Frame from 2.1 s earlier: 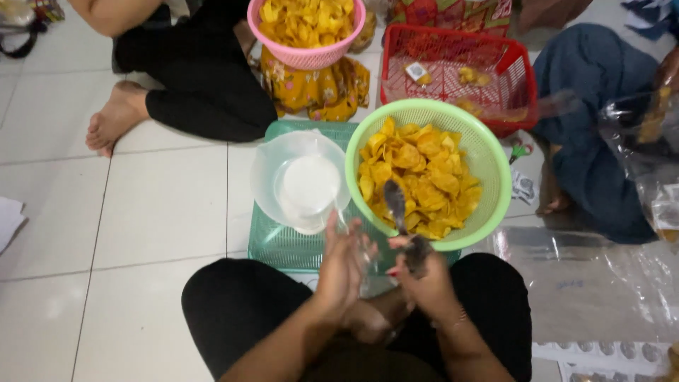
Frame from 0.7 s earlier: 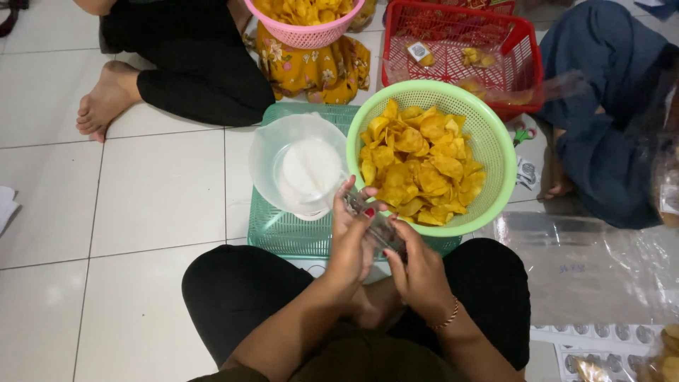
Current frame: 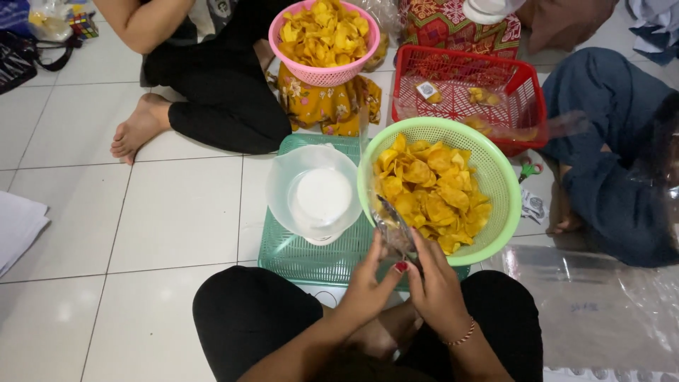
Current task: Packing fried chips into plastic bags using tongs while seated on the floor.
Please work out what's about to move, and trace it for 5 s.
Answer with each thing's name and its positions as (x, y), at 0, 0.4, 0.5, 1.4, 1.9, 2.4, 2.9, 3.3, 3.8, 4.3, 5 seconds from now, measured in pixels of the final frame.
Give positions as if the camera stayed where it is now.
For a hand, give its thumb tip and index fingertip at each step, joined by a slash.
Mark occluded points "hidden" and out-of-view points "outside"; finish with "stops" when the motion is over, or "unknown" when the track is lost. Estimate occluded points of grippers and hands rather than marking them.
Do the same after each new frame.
metal tongs: (397, 233) (399, 235) (398, 239) (387, 236) (396, 232) (372, 266) (361, 259) (409, 251) (399, 230) (394, 229) (435, 216)
clear plastic bag: (378, 196) (384, 190) (381, 199) (370, 197) (381, 200) (331, 244) (330, 224) (303, 204) (333, 226) (336, 232) (299, 216)
left hand: (400, 270)/(378, 224) (393, 267)/(381, 222) (387, 267)/(378, 223) (377, 266)/(370, 268) (379, 291)/(374, 294) (340, 234)/(343, 202) (329, 227)/(323, 197) (302, 206)/(306, 182) (326, 212)/(335, 192) (321, 216)/(329, 194) (293, 212)/(305, 193)
right hand: (407, 267)/(412, 230) (402, 278)/(410, 231) (405, 275)/(412, 229) (399, 274)/(409, 233) (407, 269)/(421, 225) (387, 294)/(383, 248) (386, 296)/(382, 253) (424, 293)/(417, 257) (380, 265)/(381, 233) (382, 276)/(387, 239) (435, 243)/(453, 208)

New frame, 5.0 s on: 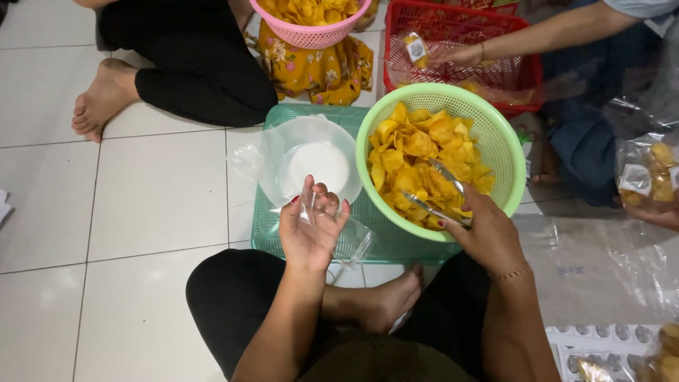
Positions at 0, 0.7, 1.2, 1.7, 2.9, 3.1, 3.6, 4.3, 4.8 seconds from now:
metal tongs: (442, 196) (471, 182) (468, 163) (464, 196) (382, 213) (380, 213) (389, 215) (394, 195) (401, 200)
clear plastic bag: (302, 202) (299, 192) (301, 189) (303, 164) (334, 193) (338, 192) (323, 184) (340, 187) (354, 178)
yellow fried chip: hidden hidden (419, 173) (410, 194) (329, 188) (332, 188) (304, 172) (325, 179) (346, 164)
left hand: (296, 198)/(307, 177) (291, 189)/(301, 169) (291, 183)/(301, 166) (303, 169)/(304, 150) (335, 181)/(328, 162) (339, 184)/(334, 164) (326, 177)/(316, 156) (349, 192)/(349, 170) (353, 184)/(364, 181)
right hand: (443, 225)/(461, 188) (475, 203)/(481, 187) (498, 173)/(484, 149) (493, 208)/(482, 185) (411, 231)/(408, 205) (407, 229)/(403, 204) (404, 237)/(402, 200) (377, 233)/(376, 224) (382, 236)/(381, 237)

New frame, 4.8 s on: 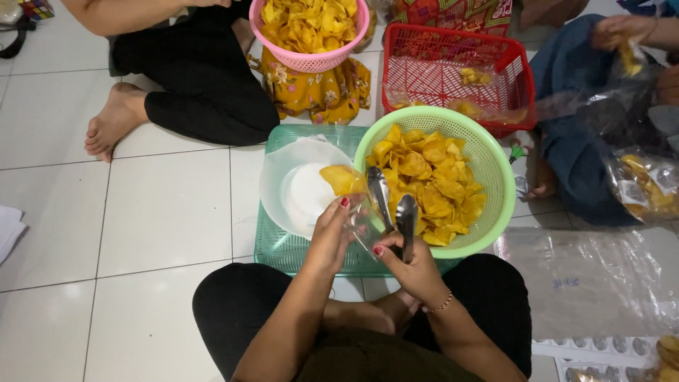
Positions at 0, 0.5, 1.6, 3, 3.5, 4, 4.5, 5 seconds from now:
metal tongs: (394, 214) (383, 225) (429, 210) (450, 186) (453, 206) (458, 206) (467, 213) (470, 216)
clear plastic bag: (348, 193) (323, 196) (321, 208) (323, 227) (317, 230) (310, 221) stops
yellow fried chip: (342, 179) (315, 179) (296, 186) (306, 209) (300, 209) (286, 203) (284, 206) (283, 208)
left hand: (347, 199)/(358, 196) (326, 189)/(333, 201) (272, 180)/(291, 164) (290, 199)/(300, 189) (286, 200)/(297, 189) (271, 195)/(279, 183) (271, 199)/(279, 183) (271, 203)/(278, 187)
right hand: (376, 250)/(375, 251) (369, 261)/(367, 263) (398, 244)/(394, 229) (453, 203)/(461, 187) (459, 223)/(462, 209) (464, 223)/(466, 209) (474, 233)/(482, 215) (475, 235)/(486, 220)

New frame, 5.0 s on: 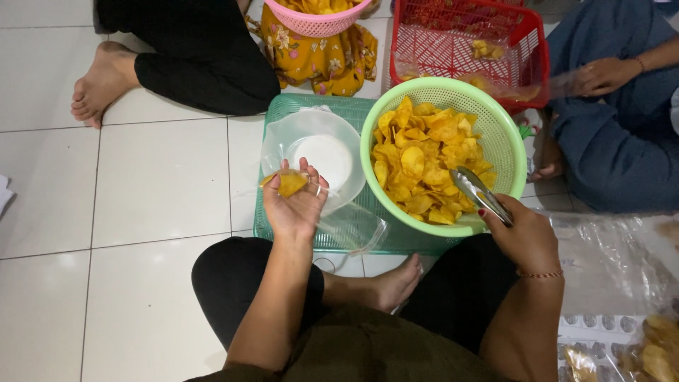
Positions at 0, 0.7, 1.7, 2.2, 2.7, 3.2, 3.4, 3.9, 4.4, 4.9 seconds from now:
metal tongs: (481, 195) (484, 178) (455, 197) (463, 199) (461, 201) (463, 194) (475, 182) (460, 185) (439, 190) (457, 209)
yellow fried chip: (287, 183) (288, 182) (290, 183) (290, 178) (288, 180) (284, 176) (282, 176) (281, 177) (276, 177) (279, 167)
yellow fried chip: hidden hidden hidden hidden hidden hidden hidden hidden (406, 169) (417, 196)
left hand: (277, 177)/(283, 160) (278, 177)/(284, 160) (276, 176)/(286, 160) (277, 172)/(286, 156) (274, 174)/(285, 157) (270, 171)/(280, 152) (266, 171)/(277, 153) (265, 173)/(278, 154) (262, 174)/(273, 154) (270, 166)/(276, 145)
right hand: (485, 215)/(497, 199) (489, 198)/(501, 175) (457, 212)/(466, 201) (471, 217)/(475, 203) (469, 215)/(472, 205) (476, 216)/(473, 200) (477, 202)/(486, 187) (465, 203)/(470, 192) (447, 206)/(454, 196) (474, 242)/(463, 226)

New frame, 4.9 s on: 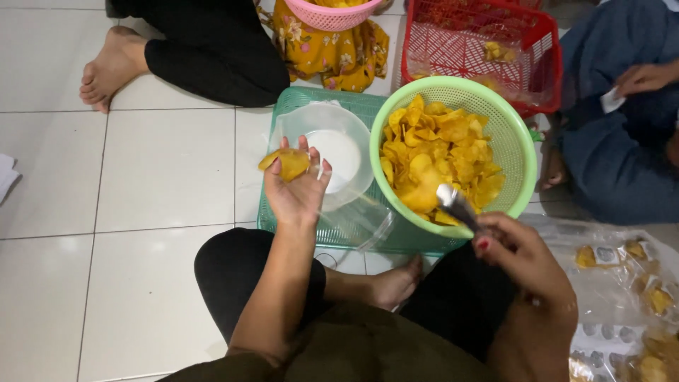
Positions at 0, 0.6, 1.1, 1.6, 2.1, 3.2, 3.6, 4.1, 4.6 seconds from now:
metal tongs: (463, 212) (439, 236) (412, 243) (456, 229) (469, 217) (439, 216) (422, 202) (408, 198) (408, 195)
clear plastic bag: (315, 188) (321, 177) (318, 179) (314, 175) (322, 167) (333, 167) (342, 167) (358, 171) (365, 170)
yellow fried chip: (286, 162) (285, 160) (301, 164) (275, 155) (292, 146) (308, 147) (319, 145) (331, 156) (337, 155)
yellow fried chip: (423, 197) (406, 208) (380, 215) (427, 198) (434, 187) (394, 203) (382, 181) (371, 170) (379, 168)
left hand: (278, 161)/(284, 140) (281, 166)/(274, 134) (301, 170)/(291, 133) (272, 157)/(261, 128) (282, 137)/(285, 126) (295, 131)/(301, 131) (312, 136)/(312, 128) (357, 167)/(324, 135) (362, 172)/(326, 133)
right hand: (479, 245)/(467, 229) (449, 270)/(445, 250) (425, 269)/(415, 262) (467, 257)/(454, 246) (476, 254)/(477, 229) (466, 225)/(463, 208) (447, 214)/(446, 194) (426, 213)/(426, 193) (425, 209)/(431, 192)

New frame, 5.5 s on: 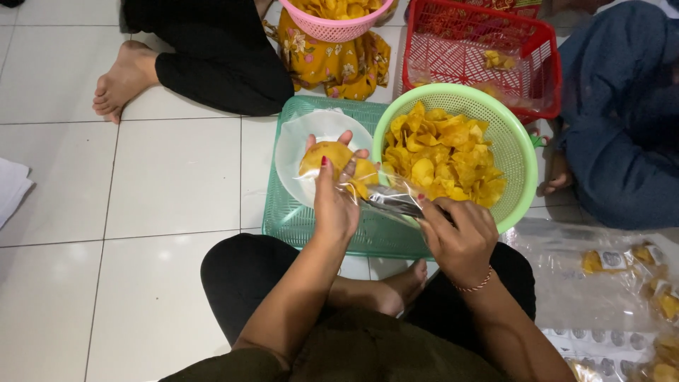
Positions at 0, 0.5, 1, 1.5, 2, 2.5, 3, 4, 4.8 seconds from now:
metal tongs: (397, 204) (400, 204) (401, 204) (401, 203) (444, 175) (438, 196) (430, 200) (426, 208) (405, 217)
yellow fried chip: (325, 158) (333, 157) (304, 158) (331, 163) (324, 160) (331, 159) (348, 144) (341, 145) (296, 154)
yellow fried chip: (363, 177) (367, 181) (335, 171) (357, 171) (355, 178) (355, 175) (357, 168) (349, 166) (322, 169)
left hand: (324, 161)/(311, 136) (343, 163)/(335, 137) (329, 157)/(331, 150) (365, 170)/(359, 157) (349, 167)/(349, 158) (347, 164)/(354, 157) (361, 177)/(376, 170) (351, 176)/(371, 167) (298, 163)/(318, 147)
right hand: (419, 217)/(421, 199) (423, 215)/(427, 200) (425, 222)/(432, 204) (414, 222)/(425, 208) (445, 204)/(435, 194) (415, 224)/(419, 193) (405, 233)/(406, 200) (400, 243)/(399, 208) (389, 249)/(410, 211)

